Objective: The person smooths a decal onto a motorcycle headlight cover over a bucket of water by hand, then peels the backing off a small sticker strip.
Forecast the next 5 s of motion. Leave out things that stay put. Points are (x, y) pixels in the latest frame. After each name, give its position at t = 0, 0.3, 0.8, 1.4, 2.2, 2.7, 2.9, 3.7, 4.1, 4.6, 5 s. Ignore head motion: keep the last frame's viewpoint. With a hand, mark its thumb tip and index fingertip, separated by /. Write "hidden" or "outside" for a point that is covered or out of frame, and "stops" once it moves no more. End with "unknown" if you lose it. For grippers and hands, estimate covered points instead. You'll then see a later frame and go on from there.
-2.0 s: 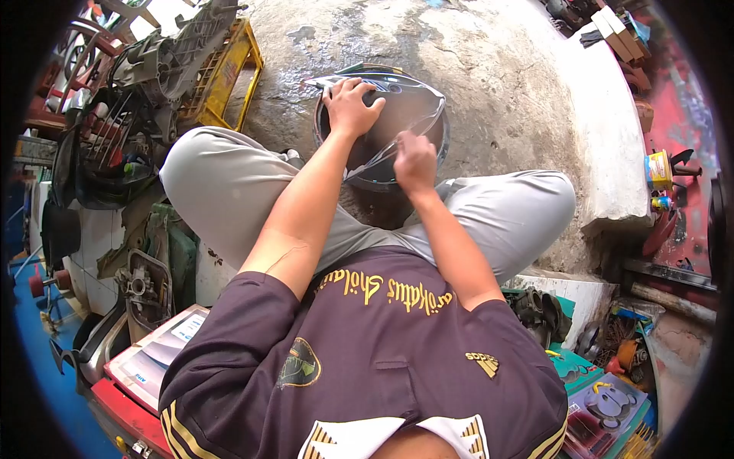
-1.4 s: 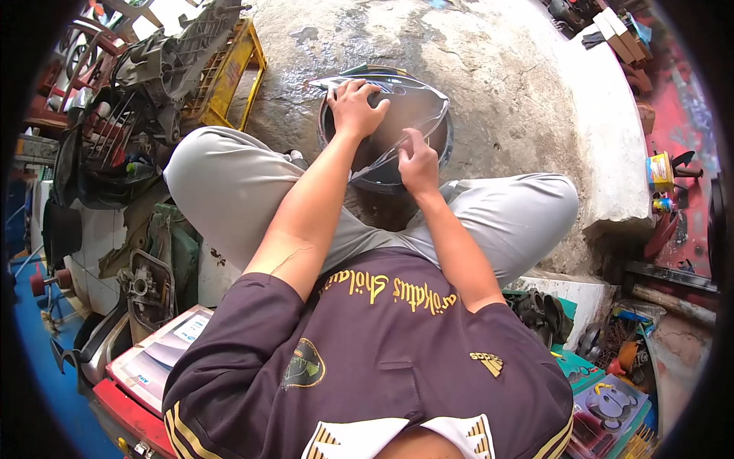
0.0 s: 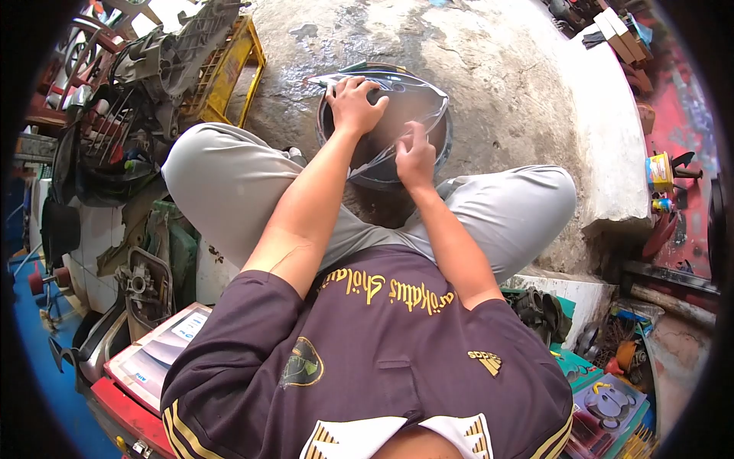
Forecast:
right hand: (402, 140)/(406, 125) (402, 140)/(407, 127) (402, 138)/(410, 130) (410, 132)/(419, 126) (408, 135)/(413, 121) (411, 132)/(418, 115) stops

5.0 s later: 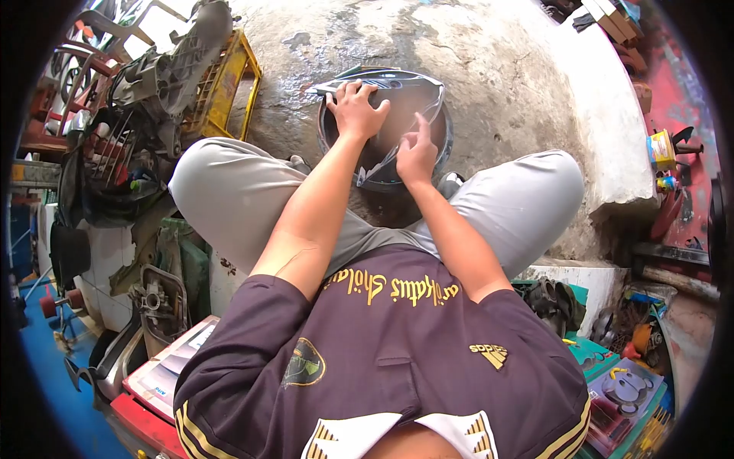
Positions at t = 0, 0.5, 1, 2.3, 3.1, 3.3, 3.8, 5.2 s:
black motorcycle headlight cover: (395, 114) (395, 114) (395, 113) (388, 112) (399, 104) (396, 101) (397, 106) (391, 98)
left hand: (387, 104)/(373, 88) (387, 104)/(373, 88) (387, 104)/(373, 88) (405, 70)/(395, 42) (380, 122)/(405, 92) (380, 121)/(403, 94) (384, 121)/(404, 93) (350, 107)/(383, 94)
right hand: (405, 138)/(418, 113) (407, 136)/(420, 111) (405, 139)/(415, 117) (482, 48)/(478, 34) (450, 81)/(444, 68) (438, 91)/(436, 80) (447, 81)/(447, 77) (441, 81)/(440, 67)

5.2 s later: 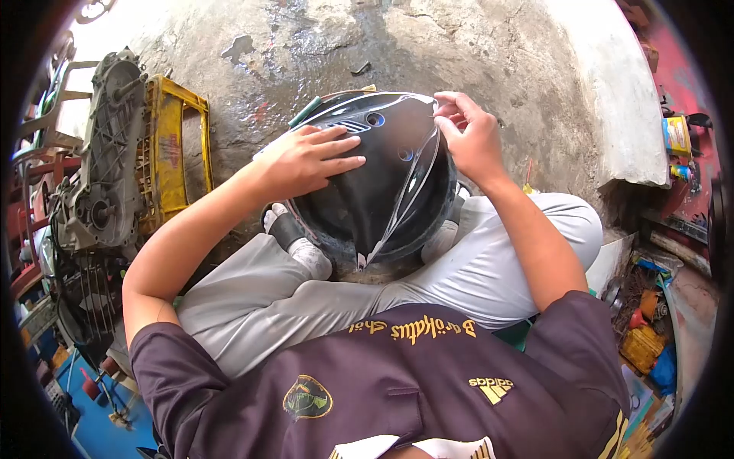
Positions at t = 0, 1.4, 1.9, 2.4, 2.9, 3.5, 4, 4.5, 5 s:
black motorcycle headlight cover: (373, 155) (367, 195) (373, 204) (347, 219) (356, 227) stops
left hand: (320, 180)/(361, 159) (342, 190)/(376, 183) (344, 161)/(359, 138) (338, 171)/(354, 135) (337, 172)/(352, 132) (328, 162)/(346, 125) (323, 161)/(346, 123) (311, 159)/(328, 120) unknown
right hand: (440, 117)/(436, 95) (431, 154)/(420, 142) (421, 162)/(414, 158) (381, 211)/(373, 213) (406, 195)/(405, 193) (407, 185)/(406, 179) (372, 189)/(364, 188) (399, 158)/(397, 153) (380, 172)/(370, 170)

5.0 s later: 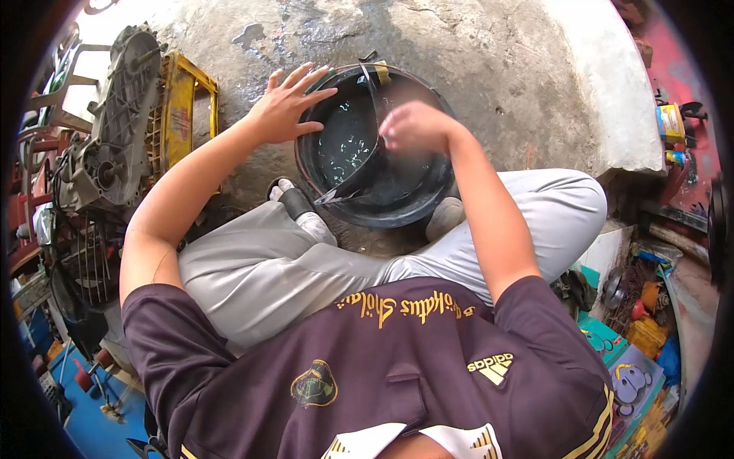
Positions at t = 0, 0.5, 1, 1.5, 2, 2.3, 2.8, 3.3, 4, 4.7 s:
small grey sticker strip: hidden hidden hidden (376, 104) hidden hidden hidden (369, 161) hidden hidden
right hand: (390, 136)/(381, 135) (389, 116)/(379, 116) (398, 140)/(391, 135) (385, 99)/(375, 98) (404, 140)/(400, 136) (397, 125)/(390, 120) (406, 140)/(400, 135) (376, 153)/(364, 154) (396, 156)/(391, 156) (394, 142)/(384, 144)

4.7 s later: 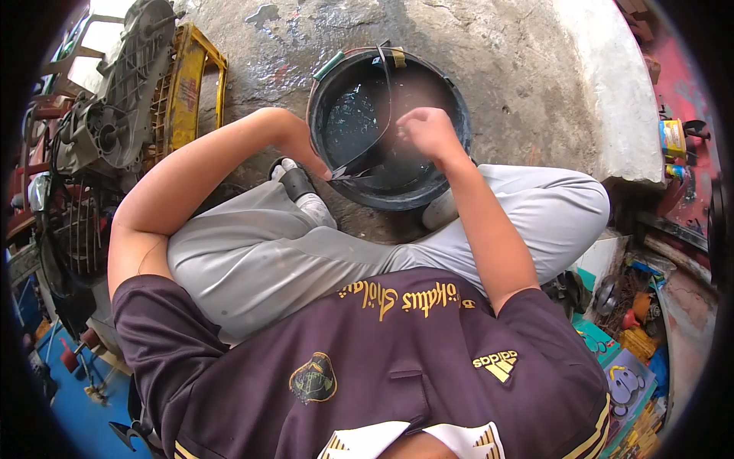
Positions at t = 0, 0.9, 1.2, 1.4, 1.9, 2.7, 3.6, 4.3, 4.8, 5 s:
right hand: (407, 125)/(396, 125) (369, 143)/(359, 144) (419, 135)/(413, 132) (416, 162)/(415, 157) (367, 161)/(357, 168) (401, 176)/(395, 175) (422, 119)/(420, 116) (404, 93)/(392, 92) (423, 126)/(417, 124) (415, 148)/(411, 147)

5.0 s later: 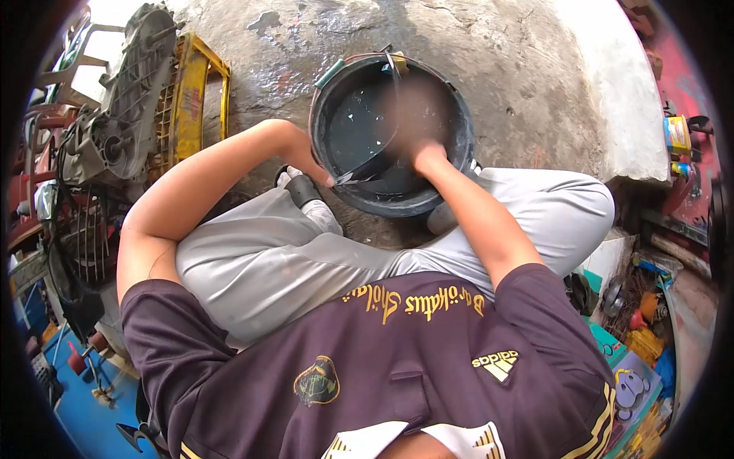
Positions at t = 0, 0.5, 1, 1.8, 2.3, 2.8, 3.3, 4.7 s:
black motorcycle headlight cover: (396, 134) (396, 134) (396, 134) (396, 134) (396, 134) (419, 128) (418, 109) (432, 97)
small grey sticker strip: hidden (366, 180) (386, 173) (391, 170) hidden hidden hidden hidden
left hand: (333, 191)/(321, 169) (332, 188)/(312, 166) (326, 186)/(285, 166) (294, 154)/(259, 134) (367, 143)/(377, 113) (370, 159)/(406, 128) (374, 142)/(403, 112) (356, 108)/(374, 67)
right hand: (418, 153)/(415, 152) (367, 173)/(362, 177) (389, 167)/(384, 170) (402, 165)/(388, 168) (475, 115)/(467, 113) (483, 141)/(457, 133) (483, 144)/(472, 144) (510, 114)/(500, 112)

